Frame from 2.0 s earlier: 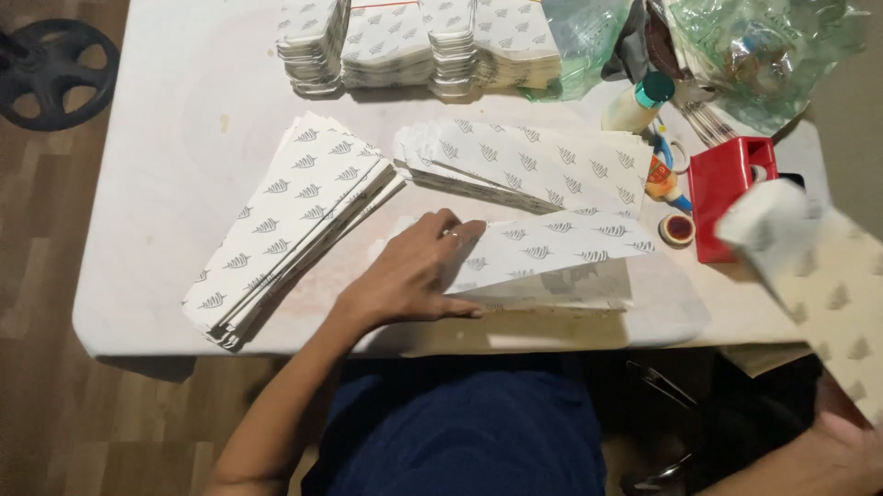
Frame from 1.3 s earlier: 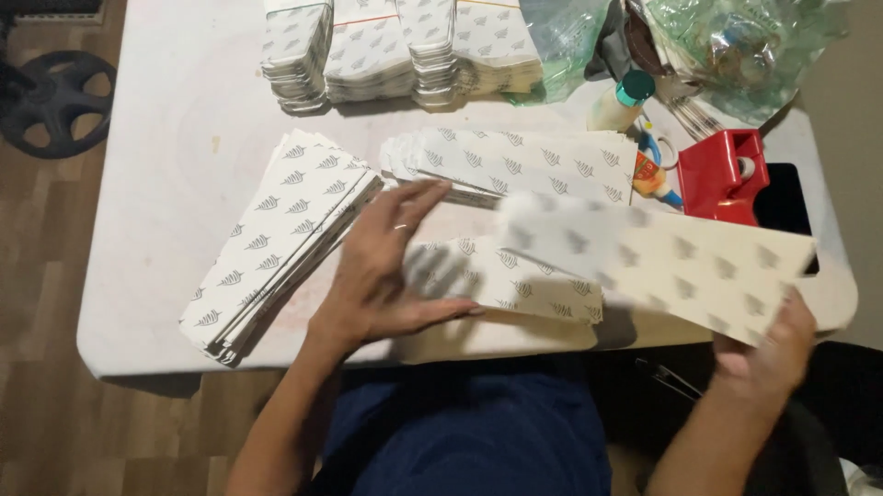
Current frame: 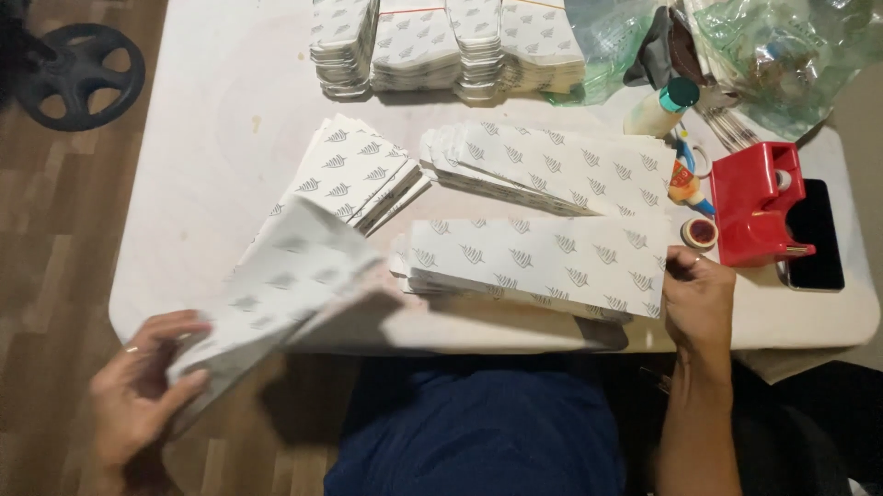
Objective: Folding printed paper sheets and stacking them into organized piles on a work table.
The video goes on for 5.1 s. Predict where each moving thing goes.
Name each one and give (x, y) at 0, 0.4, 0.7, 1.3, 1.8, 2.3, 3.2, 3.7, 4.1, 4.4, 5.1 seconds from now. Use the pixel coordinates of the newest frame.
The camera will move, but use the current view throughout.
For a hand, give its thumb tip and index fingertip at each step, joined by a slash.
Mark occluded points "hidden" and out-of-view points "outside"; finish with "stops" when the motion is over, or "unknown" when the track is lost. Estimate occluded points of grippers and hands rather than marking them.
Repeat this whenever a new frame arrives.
bunch of nested printed paper sleeves: (276, 303) (409, 316) (431, 305) (463, 326) (307, 303) (453, 317) (561, 260) (530, 264) (522, 268) (534, 267) (534, 267)
printed white paper sleeve: (538, 262) (533, 254) (514, 250) (520, 242) hidden hidden hidden hidden hidden hidden hidden
printed white paper sleeve: hidden hidden hidden hidden (551, 258) (531, 241) hidden hidden hidden hidden hidden
left hand: (203, 372)/(200, 332) (317, 371)/(336, 330) (352, 345)/(367, 312) (388, 368)/(396, 324) (232, 377)/(237, 322) (370, 366)/(386, 315) (519, 315)/(512, 235) (476, 307)/(507, 219) (473, 307)/(505, 219) (487, 302)/(503, 233) (504, 294)/(503, 233)
right hand: (642, 261)/(648, 250) (613, 262)/(609, 266) (606, 260)/(606, 260) (547, 289)/(547, 280) (637, 256)/(650, 234) (588, 292)/(585, 259) (664, 250)/(676, 220) (566, 312)/(526, 214) (567, 324)/(515, 222) (559, 318)/(519, 221) (521, 328)/(519, 310)

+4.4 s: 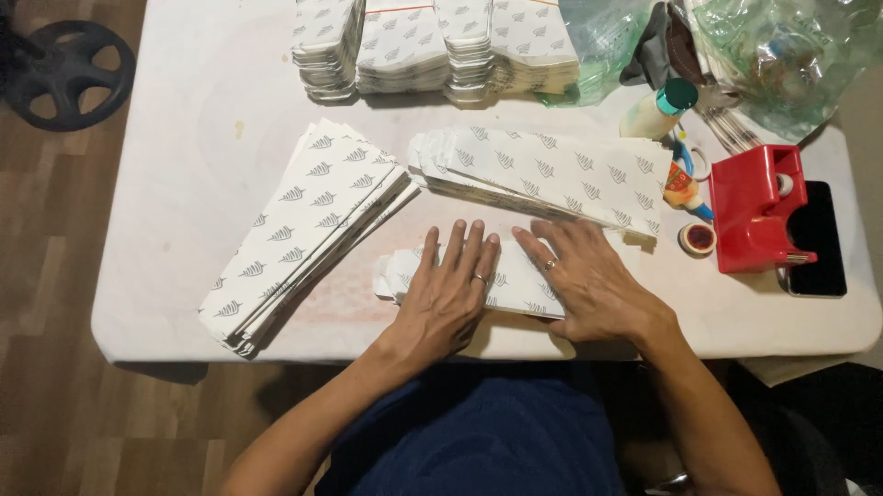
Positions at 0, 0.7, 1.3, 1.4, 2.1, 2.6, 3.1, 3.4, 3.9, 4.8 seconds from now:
bunch of nested printed paper sleeves: hidden hidden hidden hidden hidden hidden hidden hidden (300, 225) (309, 203)
left hand: (477, 311)/(494, 242) (495, 303)/(494, 241) (507, 312)/(503, 242) (506, 310)/(504, 248) (474, 302)/(491, 250) (464, 315)/(504, 218) (481, 336)/(505, 233) (493, 285)/(496, 235) (482, 289)/(480, 239) (292, 270)/(244, 201)
right hand: (552, 328)/(510, 229) (511, 343)/(509, 324) (489, 350)/(498, 323) (491, 350)/(495, 314) (586, 359)/(613, 355) (537, 346)/(514, 239) (552, 321)/(509, 228) (504, 305)/(501, 249) (566, 304)/(578, 251) (617, 288)/(630, 252)

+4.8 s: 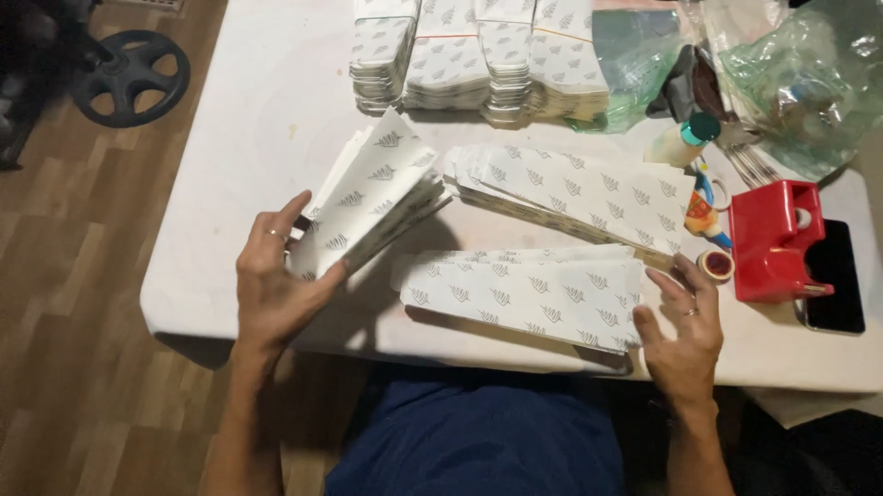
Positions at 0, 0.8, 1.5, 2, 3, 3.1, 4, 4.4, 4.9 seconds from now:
bunch of nested printed paper sleeves: (362, 200) (495, 322) (451, 334) (450, 343) (307, 290) (312, 289) (354, 310) (473, 332) (452, 341)
printed white paper sleeve: hidden (593, 317) (534, 272) (534, 272) hidden hidden hidden hidden hidden
printed white paper sleeve: hidden hidden hidden (589, 327) (608, 299) (605, 297) (538, 284) (527, 264) (527, 264)
left hand: (338, 260)/(305, 193) (439, 383)/(439, 288) (394, 387)/(396, 301) (396, 394)/(394, 299) (272, 361)/(237, 283) (274, 360)/(236, 283) (281, 400)/(251, 303) (412, 380)/(413, 297) (396, 389)/(393, 299)
right hand: (641, 304)/(655, 272) (592, 316)/(595, 302) (546, 348)/(548, 307) (592, 325)/(604, 307) (599, 374)/(621, 266) (615, 368)/(632, 266) (534, 335)/(530, 238) (559, 321)/(565, 307) (585, 319)/(597, 296)

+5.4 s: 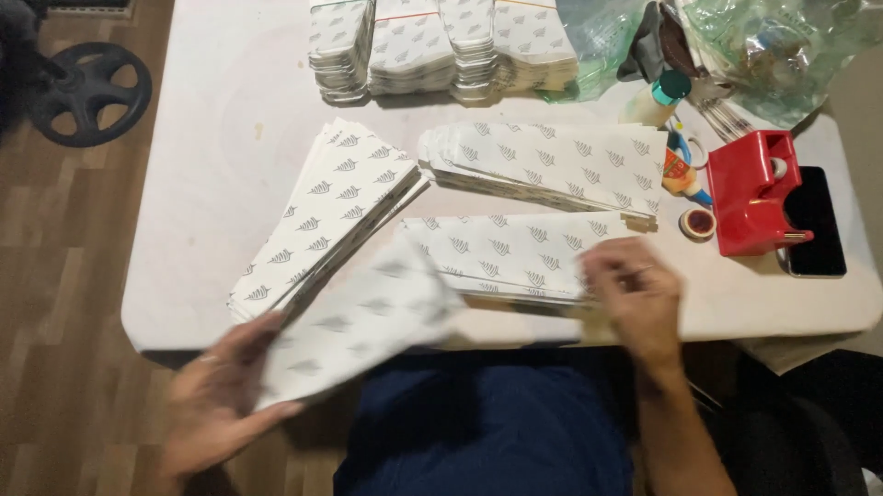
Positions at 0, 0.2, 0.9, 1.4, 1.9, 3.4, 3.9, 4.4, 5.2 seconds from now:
bunch of nested printed paper sleeves: (359, 324) (441, 329) (405, 323) (399, 340) (356, 317) (518, 280) (511, 267) stops
printed white paper sleeve: hidden (527, 297) (517, 248) (517, 248) hidden hidden hidden hidden hidden
printed white paper sleeve: hidden hidden hidden (537, 308) (521, 260) hidden hidden hidden hidden
left hand: (295, 410)/(268, 321) (380, 393)/(367, 303) (349, 396)/(328, 303) (348, 405)/(329, 311) (299, 396)/(274, 315) (459, 329)/(465, 241) (464, 306)/(498, 211) (385, 236)/(355, 172) (290, 254)/(252, 204)
right hand: (587, 261)/(585, 265) (522, 311)/(524, 286) (596, 260)/(599, 262) (549, 284)/(556, 272) (623, 253)/(619, 248) (594, 279)/(597, 272) (531, 327)/(520, 219) (491, 308)/(472, 249) (505, 291)/(489, 236)

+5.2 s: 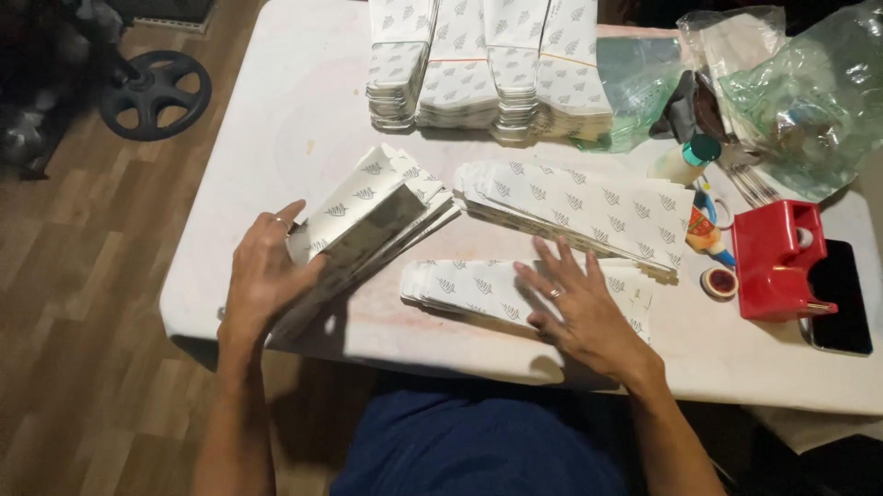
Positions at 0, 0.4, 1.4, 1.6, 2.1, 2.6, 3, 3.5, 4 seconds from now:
bunch of nested printed paper sleeves: (348, 234) (433, 300) (312, 311) (418, 331) (463, 348) (395, 341) (480, 352) (423, 348) (309, 319)
printed white paper sleeve: hidden hidden hidden hidden (583, 327) (534, 277) (534, 277) (534, 277) hidden
printed white paper sleeve: hidden hidden hidden hidden hidden hidden (580, 338) (565, 334) (556, 298)
left hand: (324, 257)/(298, 207) (408, 339)/(408, 248) (279, 384)/(256, 291) (363, 393)/(360, 304) (412, 402)/(417, 308) (345, 402)/(339, 314) (425, 406)/(431, 319) (377, 404)/(375, 317) (273, 392)/(248, 306)
right hand: (523, 318)/(513, 263) (567, 266)/(562, 237) (671, 306)/(671, 288) (611, 309)/(611, 304) (576, 337)/(583, 303) (634, 295)/(625, 285) (560, 343)/(563, 314) (582, 326)/(588, 309) (691, 289)/(686, 276)

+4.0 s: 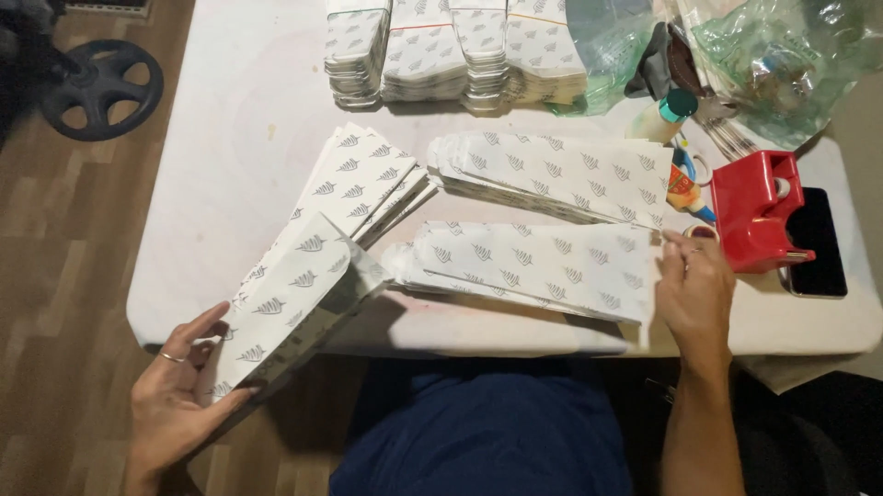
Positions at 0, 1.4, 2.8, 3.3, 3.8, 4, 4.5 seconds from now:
bunch of nested printed paper sleeves: (287, 314) (459, 337) (469, 335) (283, 330) (461, 329) (468, 331) (249, 266)
printed white paper sleeve: (541, 269) (528, 255) hidden hidden hidden hidden hidden
printed white paper sleeve: hidden hidden (572, 306) (547, 263) (528, 247) (528, 247) hidden
printed white paper sleeve: hidden hidden hidden hidden hidden (570, 301) (536, 263)
left hand: (256, 394)/(220, 308) (401, 390)/(400, 306) (415, 391)/(410, 307) (233, 413)/(201, 330) (409, 390)/(410, 309) (408, 392)/(406, 308) (244, 368)/(210, 311)
right hand: (673, 247)/(667, 234) (537, 317)/(536, 293) (548, 329)/(555, 279) (635, 265)/(640, 241) (536, 305)/(539, 292) (548, 314)/(554, 279) (631, 260)/(634, 243)

